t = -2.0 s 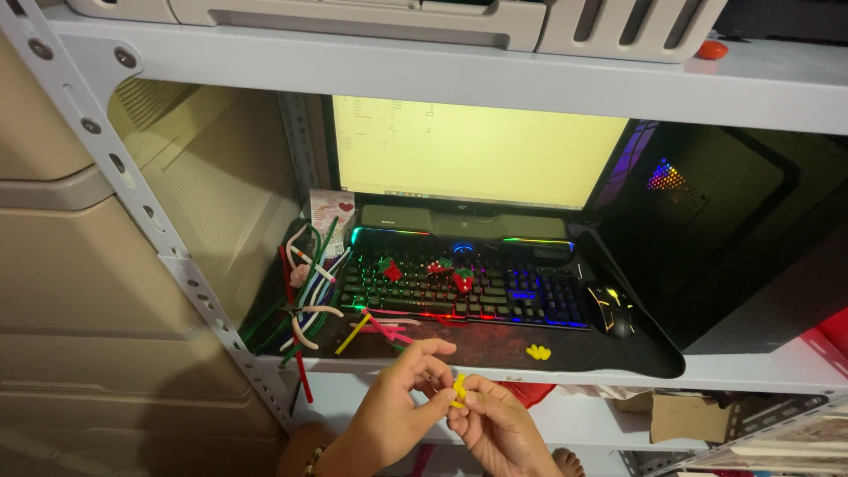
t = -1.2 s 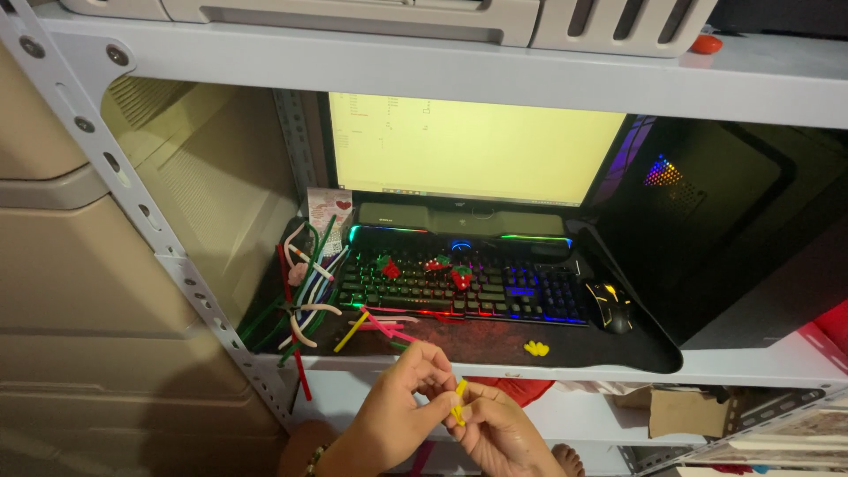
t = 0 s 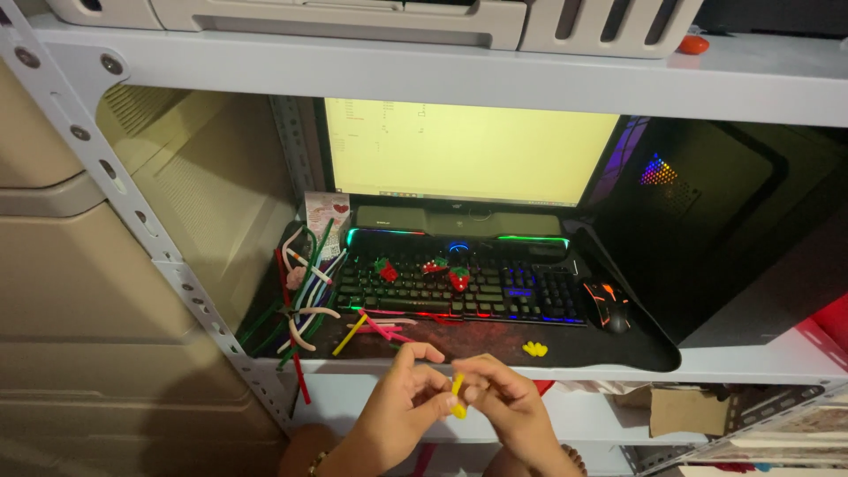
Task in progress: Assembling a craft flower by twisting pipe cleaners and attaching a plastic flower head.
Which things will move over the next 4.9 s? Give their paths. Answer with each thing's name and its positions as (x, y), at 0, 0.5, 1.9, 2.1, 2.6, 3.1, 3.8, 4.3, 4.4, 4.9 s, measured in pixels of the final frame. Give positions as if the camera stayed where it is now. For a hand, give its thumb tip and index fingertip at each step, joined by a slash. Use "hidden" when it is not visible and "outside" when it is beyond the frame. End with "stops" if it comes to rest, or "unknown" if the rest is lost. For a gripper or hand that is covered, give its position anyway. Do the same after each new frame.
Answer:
left hand: (450, 404)/(440, 361) (454, 403)/(447, 373) (454, 414)/(443, 385) (453, 411)/(446, 388) (448, 396)/(448, 373) (444, 396)/(444, 382) (445, 408)/(451, 390) (443, 411)/(448, 396) (442, 409)/(446, 399) (442, 418)/(442, 412)
right hand: (468, 395)/(456, 373) (473, 402)/(460, 410) (472, 408)/(469, 396) (471, 405)/(468, 393) (459, 405)/(457, 389) (465, 397)/(460, 395) (466, 399)/(460, 399) (466, 399)/(460, 400) (464, 401)/(458, 402) (461, 403)/(454, 405)

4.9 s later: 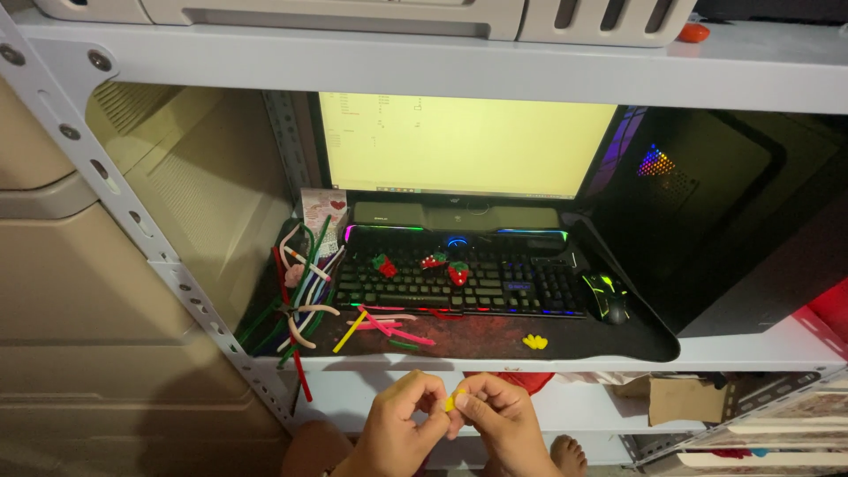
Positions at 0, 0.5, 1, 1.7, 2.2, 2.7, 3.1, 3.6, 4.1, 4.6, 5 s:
yellow pipe cleaner: (452, 400) (455, 398) (455, 398) (456, 391) (454, 395) (454, 389) (458, 388) (453, 394) (453, 387) (463, 386) (467, 393)
left hand: (442, 414)/(442, 408) (441, 420)/(443, 403) (440, 416)/(446, 403) (442, 408)/(442, 397) (439, 400)/(445, 399) (437, 394)/(440, 391) (444, 398)/(447, 396) (445, 402)/(446, 403) (440, 396)/(439, 396) (451, 394)/(459, 386) (458, 395)/(460, 398)

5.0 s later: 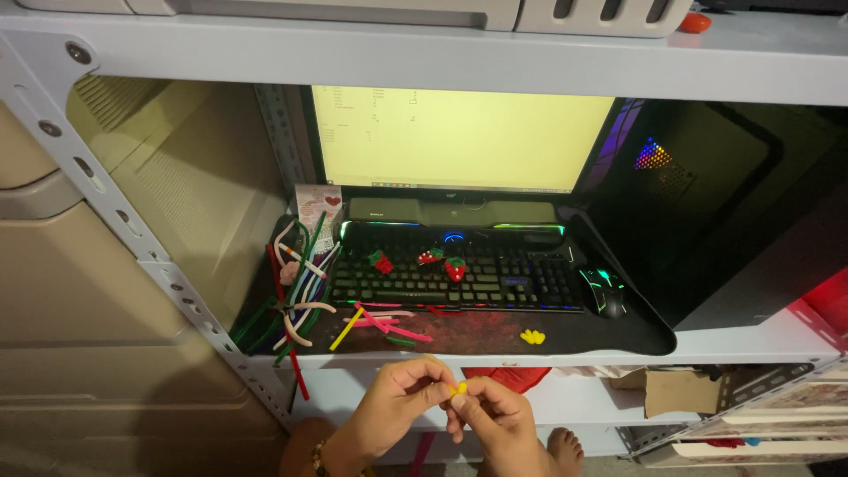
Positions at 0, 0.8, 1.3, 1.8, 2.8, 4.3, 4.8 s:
yellow pipe cleaner: (460, 388) (492, 368) (535, 339) (570, 333) (565, 312) (570, 314) (562, 312)
left hand: (450, 391)/(452, 394) (473, 374)/(478, 374) (514, 346)/(515, 348) (554, 339)/(549, 342) (538, 330)/(548, 324) stops
right hand: (459, 402)/(452, 399) (482, 383)/(479, 379) (528, 361)/(522, 353) (561, 353)/(558, 343) (553, 344)/(555, 337) (553, 345)/(561, 325) (554, 341)/(556, 332)

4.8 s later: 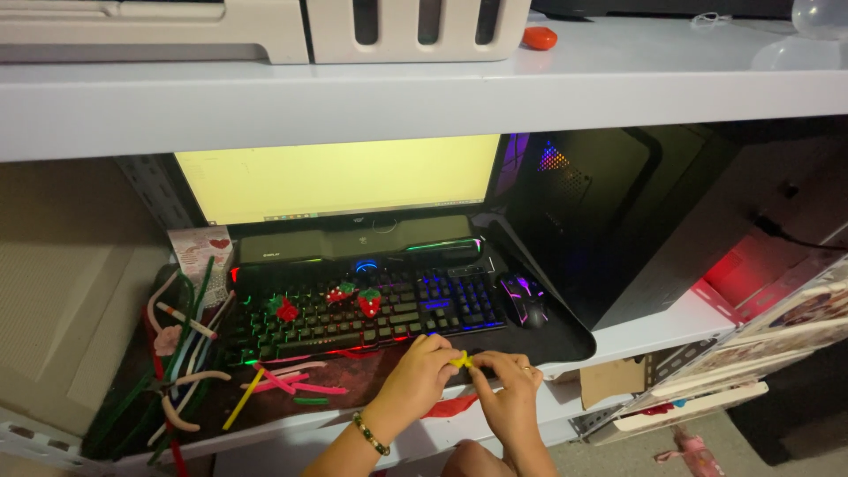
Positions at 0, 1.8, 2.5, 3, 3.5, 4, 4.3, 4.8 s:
yellow pipe cleaner: (461, 360) (424, 411) stops
yellow pipe cleaner: (242, 400) (242, 400) (233, 398) (320, 442) (348, 446) outside outside outside
left hand: (452, 370)/(462, 359) outside (212, 423)/(217, 404) outside outside/(328, 476) outside/(307, 462) outside outside
right hand: (471, 375)/(472, 365) (512, 395)/(524, 357) (443, 431)/(444, 412) (327, 453)/(314, 453) (349, 448)/(339, 451) (347, 476)/outside outside outside

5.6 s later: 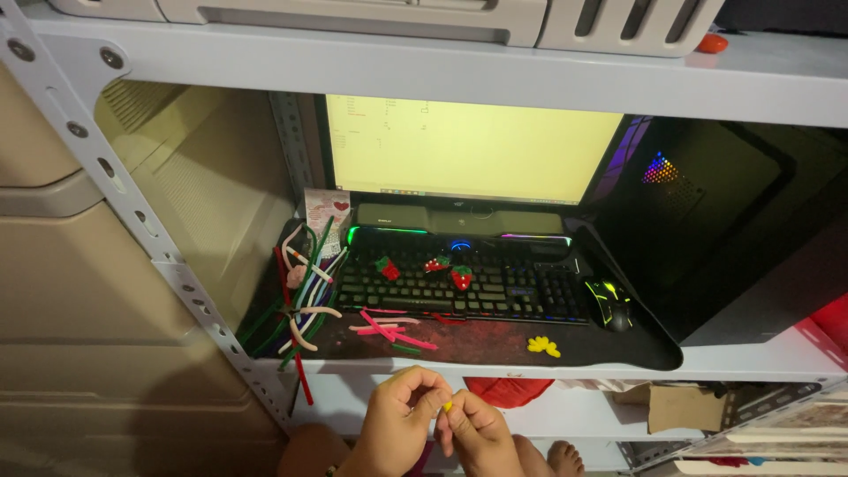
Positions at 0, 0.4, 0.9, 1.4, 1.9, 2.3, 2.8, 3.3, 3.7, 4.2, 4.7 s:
yellow pipe cleaner: (448, 407) (445, 412) (462, 394) (462, 393) (472, 395) (465, 400) (459, 398) (459, 398) (468, 399) (461, 397) (461, 408)
left hand: (440, 398)/(446, 397) (448, 396)/(450, 385) (441, 389)/(447, 384) (450, 398)/(451, 369) (459, 410)/(467, 396) (456, 403)/(460, 400) (450, 396)/(454, 395) (451, 400)/(458, 397) (455, 408)/(461, 400) (449, 408)/(455, 372) (451, 412)/(446, 381)
right hand: (453, 409)/(447, 422) (456, 407)/(450, 401) (476, 395)/(463, 386) (475, 397)/(466, 399) (471, 402)/(458, 394) (471, 403)/(455, 399) (473, 400)/(462, 400) (465, 412)/(466, 408) (461, 414)/(455, 398) (467, 404)/(451, 410) (467, 404)/(456, 387)

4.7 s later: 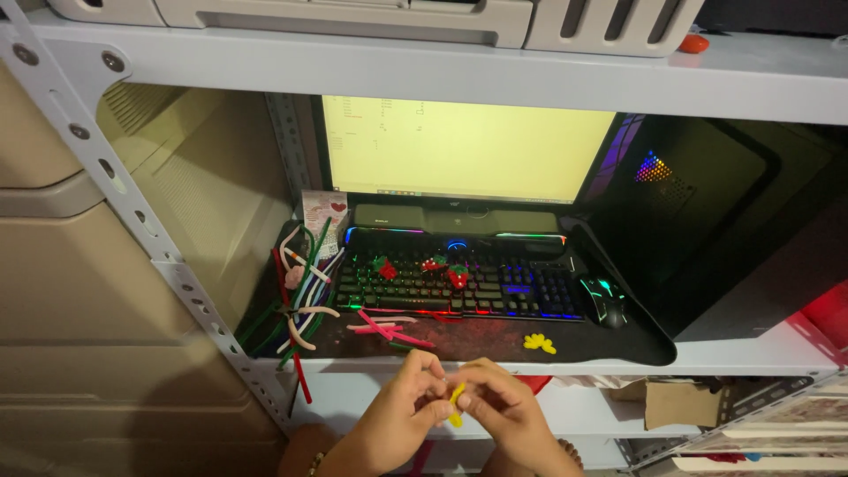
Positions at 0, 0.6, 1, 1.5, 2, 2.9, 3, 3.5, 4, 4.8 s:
left hand: (446, 409)/(441, 379) (447, 403)/(446, 385) (448, 408)/(454, 399) (448, 398)/(453, 391) (452, 405)/(454, 397) (449, 401)/(455, 392) (449, 401)/(455, 393) (451, 404)/(452, 395) (453, 401)/(453, 388) (450, 398)/(456, 385)
right hand: (462, 401)/(451, 384) (474, 402)/(464, 390) (473, 396)/(466, 401) (464, 394)/(460, 394) (464, 395)/(465, 389) (467, 396)/(465, 393) (467, 397)/(465, 392) (463, 400)/(462, 394) (468, 399)/(466, 391) (472, 400)/(467, 389)

